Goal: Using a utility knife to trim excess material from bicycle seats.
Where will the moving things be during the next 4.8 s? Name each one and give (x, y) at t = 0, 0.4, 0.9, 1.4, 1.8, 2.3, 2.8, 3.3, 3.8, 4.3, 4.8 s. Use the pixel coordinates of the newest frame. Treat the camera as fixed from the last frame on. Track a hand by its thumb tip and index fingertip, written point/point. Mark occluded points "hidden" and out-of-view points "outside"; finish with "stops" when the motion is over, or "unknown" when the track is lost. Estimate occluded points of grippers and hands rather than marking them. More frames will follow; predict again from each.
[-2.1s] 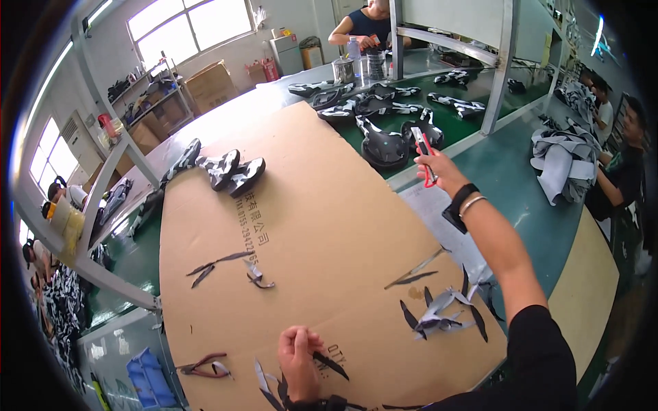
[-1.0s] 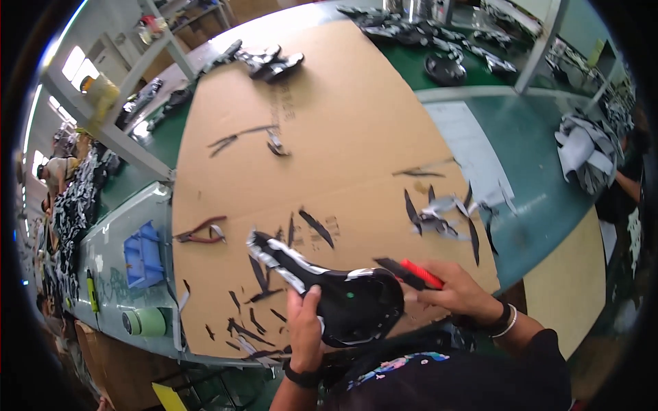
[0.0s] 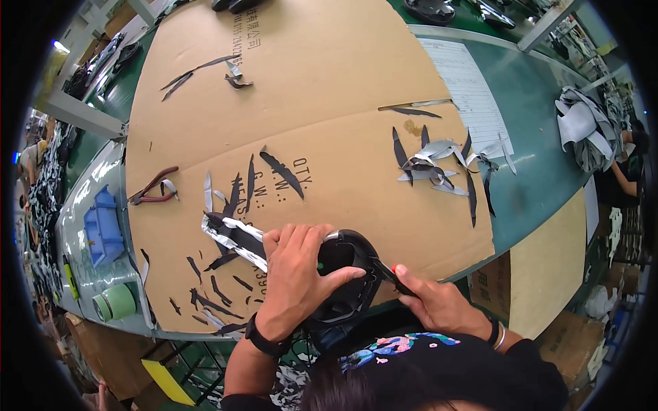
red utility knife: (396, 279) (352, 240) (412, 194) (395, 245) (411, 284) (380, 250) (395, 311) (365, 232) (472, 173) (473, 72) (431, 14)
black and white bicycle seat: (314, 267) (292, 294) (326, 278) (334, 276) (330, 273) (299, 267) (321, 297) (337, 284) (306, 159) (121, 51) (121, 51)
black and white bicycle seat: (430, 9) (430, 9) (430, 9) (430, 9) (430, 9) (430, 9) (430, 9) (430, 9) (430, 9) (430, 9) (410, 6)
gray strip of seat trim: hidden hidden (382, 232) (349, 255) (348, 247) hidden hidden hidden hidden hidden hidden
left hand: (358, 274)/(332, 232) (356, 280)/(330, 247) (347, 255)/(305, 231) (356, 247)/(355, 238) (342, 240)/(334, 234) (290, 261)/(282, 234) (322, 310)/(297, 311) (336, 310)/(309, 306) (263, 128)/(279, 126) (290, 118)/(295, 119) (315, 144)/(318, 149)
right hand: (404, 303)/(399, 267) (366, 263)/(364, 215) (400, 227)/(406, 190) (411, 267)/(397, 229) (414, 305)/(409, 267) (390, 272)/(378, 237) (394, 331)/(391, 295) (368, 260)/(375, 205) (464, 196)/(468, 162) (465, 91)/(471, 70) (422, 13)/(427, 8)

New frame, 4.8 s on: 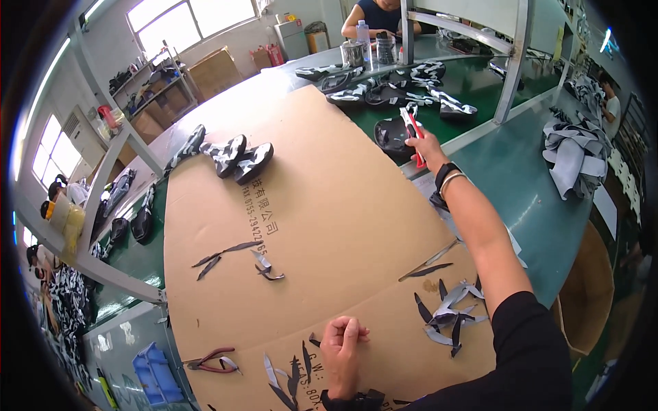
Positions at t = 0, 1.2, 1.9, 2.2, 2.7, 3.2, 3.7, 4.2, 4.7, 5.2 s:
red utility knife: (414, 136) (444, 384) (453, 404) (412, 387) (419, 377) (436, 384) (443, 389) (432, 407) (424, 391) (510, 271)
black and white bicycle seat: (395, 137) (377, 409) outside outside outside outside (371, 397) outside outside (365, 366)
gray strip of seat trim: hidden hidden hidden hidden (415, 390) (403, 396) (399, 381) (399, 381) (399, 381) hidden
left hand: (352, 320)/(355, 322) (402, 408)/(362, 381) (409, 407)/(379, 389) (410, 410)/(386, 401) (405, 391)/(406, 383) (395, 395)/(400, 389) (355, 393)/(338, 377) outside outside (349, 384)/(354, 367)
right hand: (407, 139)/(410, 130) (458, 387)/(440, 379) (456, 410)/(452, 388) (420, 393)/(410, 375) (423, 395)/(416, 365) (454, 394)/(435, 378) (455, 399)/(443, 379) outside/(430, 395) (427, 407)/(425, 381) (506, 289)/(507, 267)

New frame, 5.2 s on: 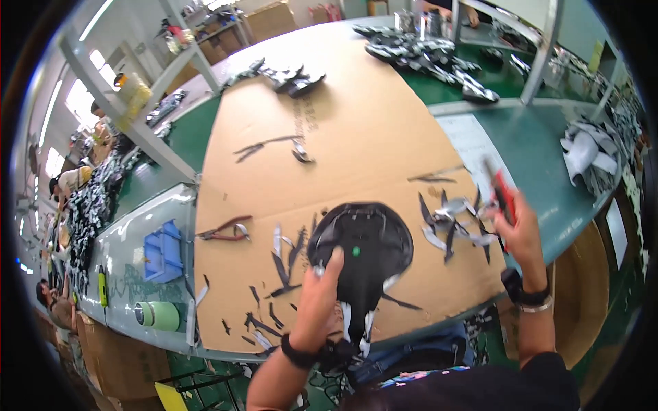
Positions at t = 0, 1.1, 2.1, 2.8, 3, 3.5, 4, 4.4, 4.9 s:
red utility knife: (503, 197) (491, 103) (398, 281) (437, 278) (431, 282) (415, 271) (429, 318) (389, 265) (417, 263)
black and white bicycle seat: (359, 262) (197, 132) stops
black and white bicycle seat: (475, 89) (466, 91) (355, 273) (393, 279) (379, 278) (367, 274) (365, 277) (354, 293) (380, 284)
left hand: (341, 251)/(349, 244) (379, 217)/(379, 222) (322, 258)/(330, 253) (381, 309)/(365, 257) (386, 306)/(366, 267) (390, 308)/(372, 271) (389, 305)/(372, 269) (389, 311)/(369, 278) (388, 283)/(388, 274)
right hand: (498, 214)/(500, 192) (482, 97)/(485, 97) (400, 302)/(401, 281) (435, 295)/(437, 265) (441, 302)/(425, 272) (436, 278)/(402, 272) (434, 337)/(431, 303) (401, 285)/(391, 251) (418, 283)/(415, 247)

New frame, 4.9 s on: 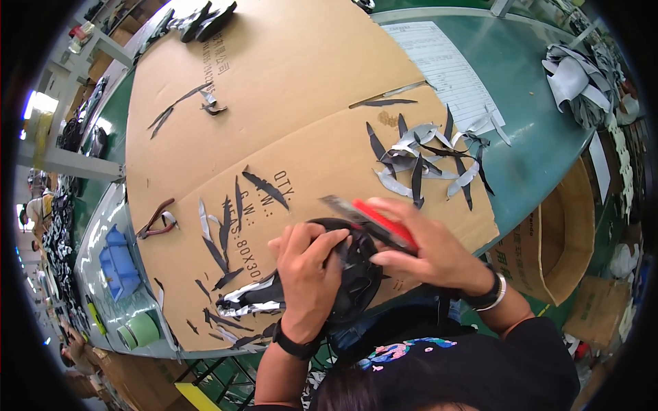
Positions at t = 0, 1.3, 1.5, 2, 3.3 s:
red utility knife: (378, 223) (373, 272) (379, 288) (393, 263) (380, 7)
black and white bicycle seat: (324, 275) (301, 288) (309, 298) (327, 321) (73, 131)
gray strip of seat trim: (342, 250) (286, 217) stops
left hand: (346, 247)/(343, 237) (294, 288)/(284, 266) (301, 298)/(284, 279) (330, 325)/(299, 321) (271, 152)/(286, 157)
right hand: (383, 250)/(373, 200) (385, 290)/(370, 255) (391, 306)/(383, 269) (393, 295)/(395, 249) (388, 32)/(399, 20)

